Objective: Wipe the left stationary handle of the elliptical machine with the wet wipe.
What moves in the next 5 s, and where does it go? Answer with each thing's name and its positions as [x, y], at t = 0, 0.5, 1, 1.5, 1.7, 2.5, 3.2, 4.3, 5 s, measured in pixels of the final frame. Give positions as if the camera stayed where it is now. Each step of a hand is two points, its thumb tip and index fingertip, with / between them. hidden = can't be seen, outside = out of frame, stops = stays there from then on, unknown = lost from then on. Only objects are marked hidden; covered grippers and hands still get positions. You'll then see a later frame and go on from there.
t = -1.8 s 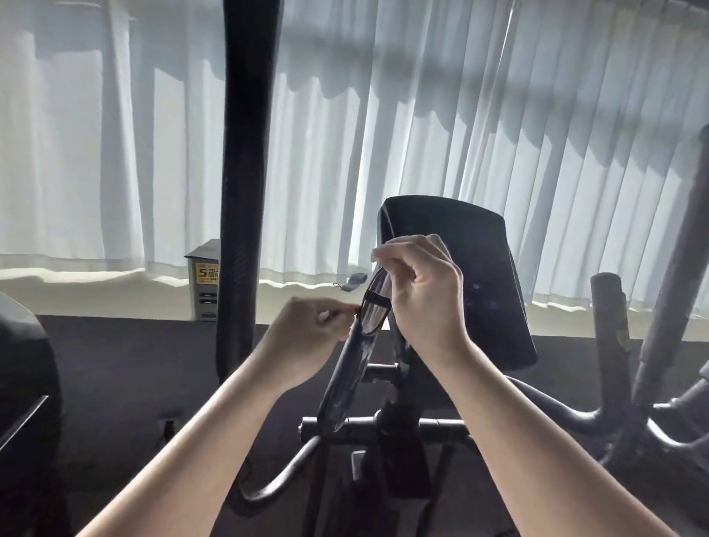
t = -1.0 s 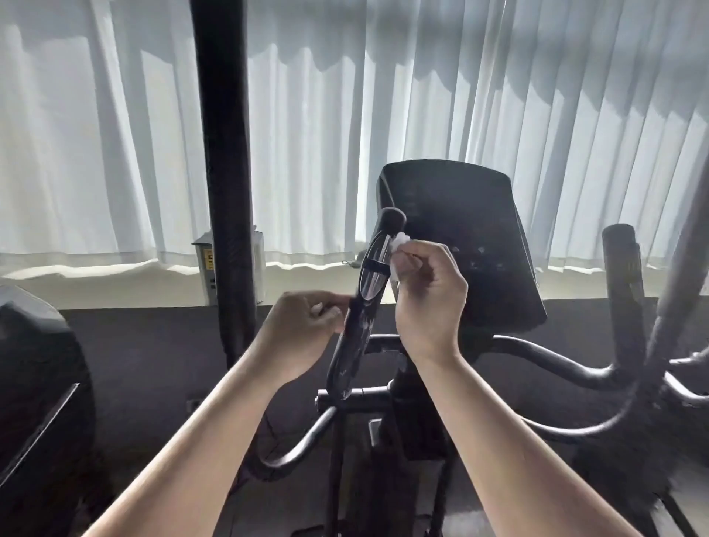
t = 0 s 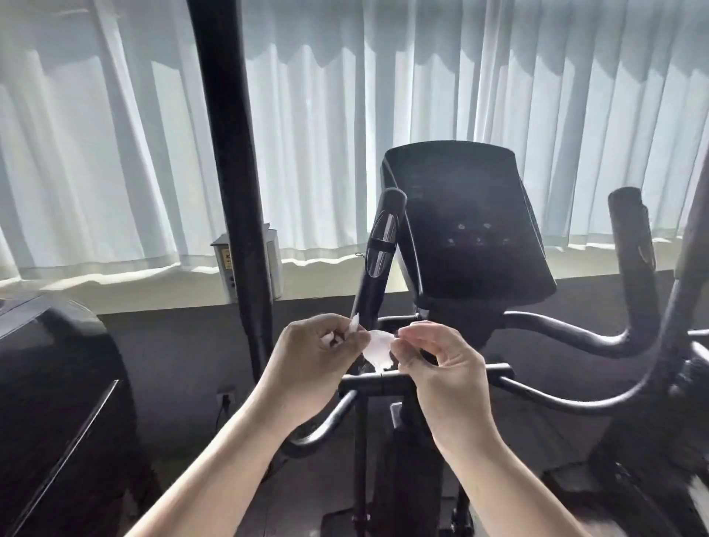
white wet wipe: [378, 347] [358, 269] [350, 335] [371, 306] [373, 349] [360, 292] [343, 333] [350, 398] [374, 371]
small crumpled white wad: [336, 338] [321, 321] [321, 325] [317, 327] [317, 327] [312, 331] [307, 342] [313, 402] [322, 357]
left hand: [366, 333]/[367, 342] [345, 309]/[350, 304] [343, 319]/[353, 326] [344, 317]/[353, 324] [346, 316]/[355, 326] [344, 324]/[352, 328] [340, 330]/[343, 351] [354, 401]/[354, 406] [355, 345]/[354, 350]
right hand: [392, 341]/[399, 334] [370, 270]/[374, 266] [358, 343]/[356, 341] [381, 301]/[383, 291] [378, 348]/[370, 344] [361, 298]/[369, 296] [354, 345]/[355, 349] [356, 405]/[358, 395] [382, 372]/[380, 362]

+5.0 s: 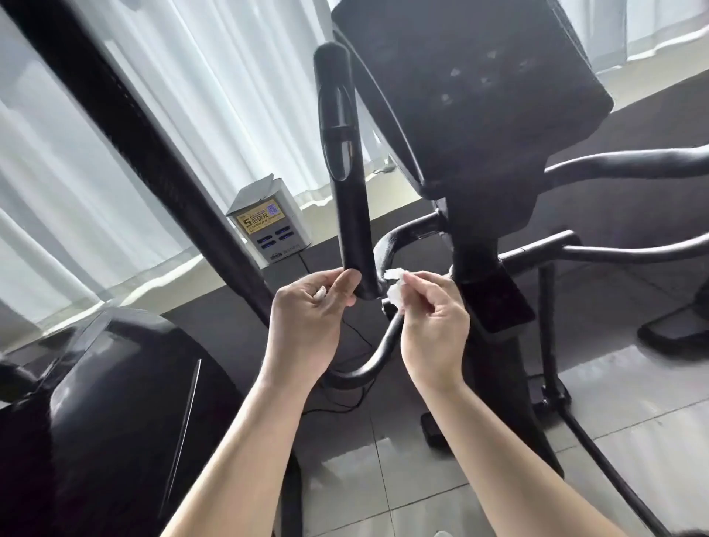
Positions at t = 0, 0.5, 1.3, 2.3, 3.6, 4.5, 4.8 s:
white wet wipe: [394, 289] [363, 289] [392, 283] [402, 279] [377, 347] [377, 286] [340, 257]
small crumpled white wad: [319, 293] [316, 283] [318, 280] [326, 303] [310, 348] [313, 332] [319, 290]
left hand: [351, 269]/[356, 275] [353, 267]/[357, 285] [353, 267]/[355, 291] [361, 281]/[359, 277] [337, 328]/[342, 346] [342, 317]/[347, 315] [334, 280]/[347, 266]
right hand: [404, 287]/[399, 277] [370, 297]/[369, 285] [383, 293]/[388, 286] [411, 290]/[408, 278] [390, 327]/[394, 335] [373, 296]/[376, 274] [350, 270]/[345, 267]

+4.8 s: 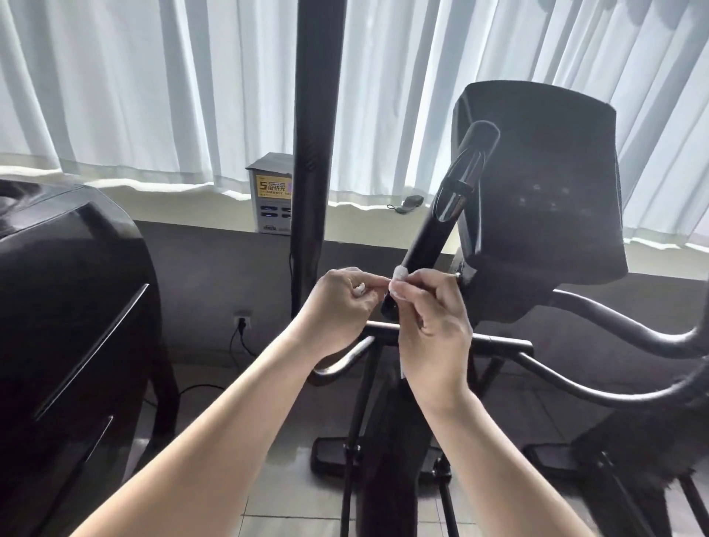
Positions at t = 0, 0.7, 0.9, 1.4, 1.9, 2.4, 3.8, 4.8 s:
white wet wipe: [400, 275] [405, 323] [423, 305] [427, 297] [409, 316] [410, 308] [414, 305] [436, 286]
small crumpled white wad: [360, 290] [361, 302] [363, 307] [371, 295] stops
left hand: [378, 288]/[394, 284] [390, 299]/[398, 290] [401, 304]/[398, 293] [410, 301]/[402, 305] [413, 299]/[404, 301] [414, 301]/[405, 302] [413, 301]/[412, 301] [412, 302]/[406, 302]
right hand: [402, 289]/[399, 285] [404, 332]/[402, 327] [421, 320]/[423, 313] [423, 307]/[425, 299] [398, 327]/[405, 320] [405, 318]/[413, 311] [416, 313]/[421, 301] [431, 287]/[432, 282]

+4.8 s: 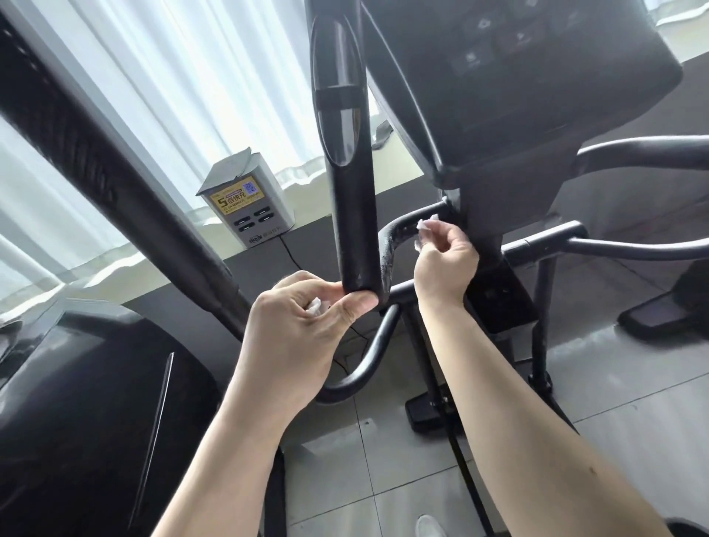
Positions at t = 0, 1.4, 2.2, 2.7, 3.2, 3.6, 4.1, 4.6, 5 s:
white wet wipe: [424, 228] [413, 223] [383, 255] [397, 255] [398, 252] [400, 243] [397, 246] [391, 241] [380, 258]
left hand: [372, 293]/[368, 293] [373, 293]/[370, 295] [374, 293]/[366, 298] [376, 296]/[368, 311] [376, 295]/[369, 299] [378, 295]/[370, 309] [380, 295]/[375, 308] [380, 295]/[376, 301] [380, 295]/[376, 302]
right hand: [419, 232]/[417, 226] [415, 228]/[414, 219] [391, 262]/[380, 251] [390, 262]/[394, 255] [395, 257]/[397, 250] [409, 244]/[413, 241] [397, 254]/[393, 249] [403, 238]/[395, 231] [396, 266]/[383, 256]

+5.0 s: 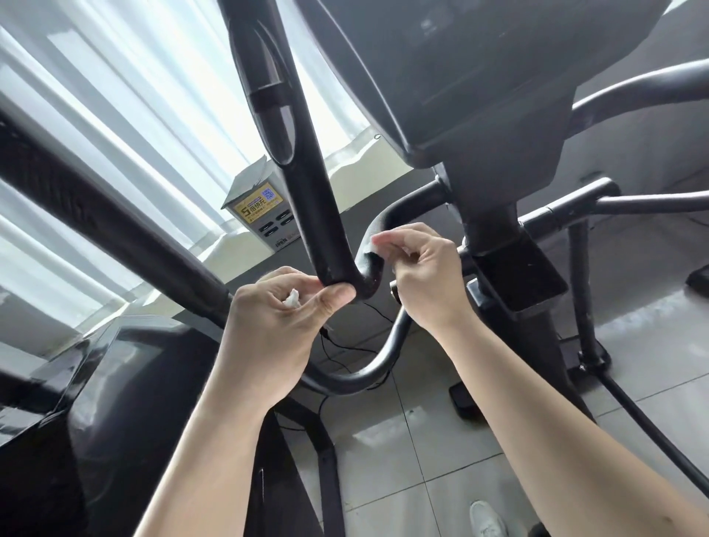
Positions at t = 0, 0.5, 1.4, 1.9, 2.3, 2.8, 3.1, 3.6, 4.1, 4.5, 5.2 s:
white wet wipe: [371, 247] [378, 224] [384, 250] [369, 306] [333, 231] [359, 303] [382, 359] [359, 354] [317, 288] [344, 299] [370, 344]
small crumpled white wad: [291, 299] [292, 299] [292, 299] [290, 309] [305, 332] [321, 358] [329, 372] [329, 376] [307, 322] [334, 319] [338, 372]
left hand: [350, 285]/[350, 293] [349, 284]/[348, 292] [347, 287]/[345, 290] [333, 283]/[340, 292] [290, 275]/[324, 304] [307, 295]/[330, 298] [354, 350]/[368, 349] [364, 361]/[361, 366] [315, 291]/[316, 280] [336, 290]/[357, 301] [359, 347]/[361, 334]
right hand: [388, 253]/[374, 245] [383, 221]/[377, 226] [388, 259]/[383, 252] [378, 298]/[372, 283] [348, 240]/[326, 228] [374, 312]/[355, 307] [384, 353]/[379, 347] [375, 358]/[363, 364] [388, 307]/[364, 303] [393, 296]/[371, 295] [382, 324]/[369, 337]

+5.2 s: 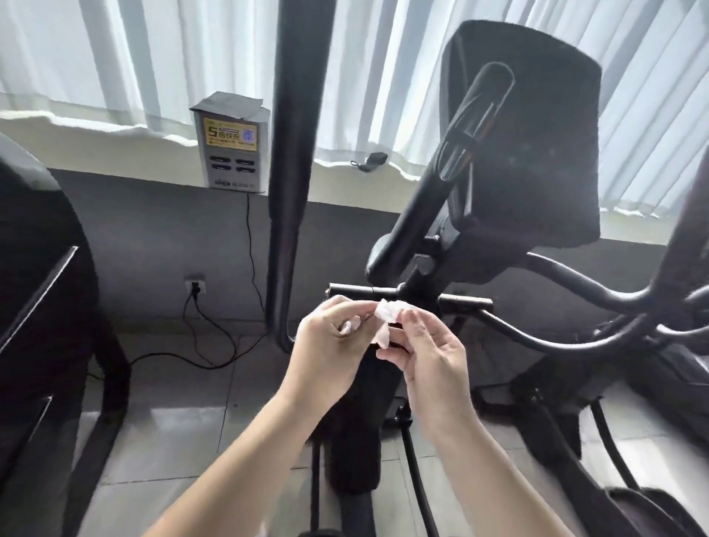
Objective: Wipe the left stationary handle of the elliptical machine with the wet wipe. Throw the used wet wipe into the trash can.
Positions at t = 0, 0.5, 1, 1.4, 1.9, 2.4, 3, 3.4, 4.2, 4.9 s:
white wet wipe: [387, 318] [404, 308] [392, 264] [391, 270] [396, 275] [378, 403] outside outside hidden hidden
small crumpled white wad: [349, 326] [340, 308] [355, 286] [354, 282] [350, 282] hidden hidden hidden hidden hidden
left hand: [378, 316]/[386, 308] [374, 296]/[372, 287] [387, 276]/[387, 274] [384, 275]/[388, 279] [386, 276]/[380, 273] [380, 361]/[405, 352] [382, 482]/[441, 475] outside unknown
right hand: [404, 310]/[387, 313] [409, 300]/[410, 301] [391, 262]/[395, 258] [379, 277]/[385, 271] [391, 286]/[393, 278] [383, 403]/[377, 388] [417, 475]/[398, 457] outside unknown

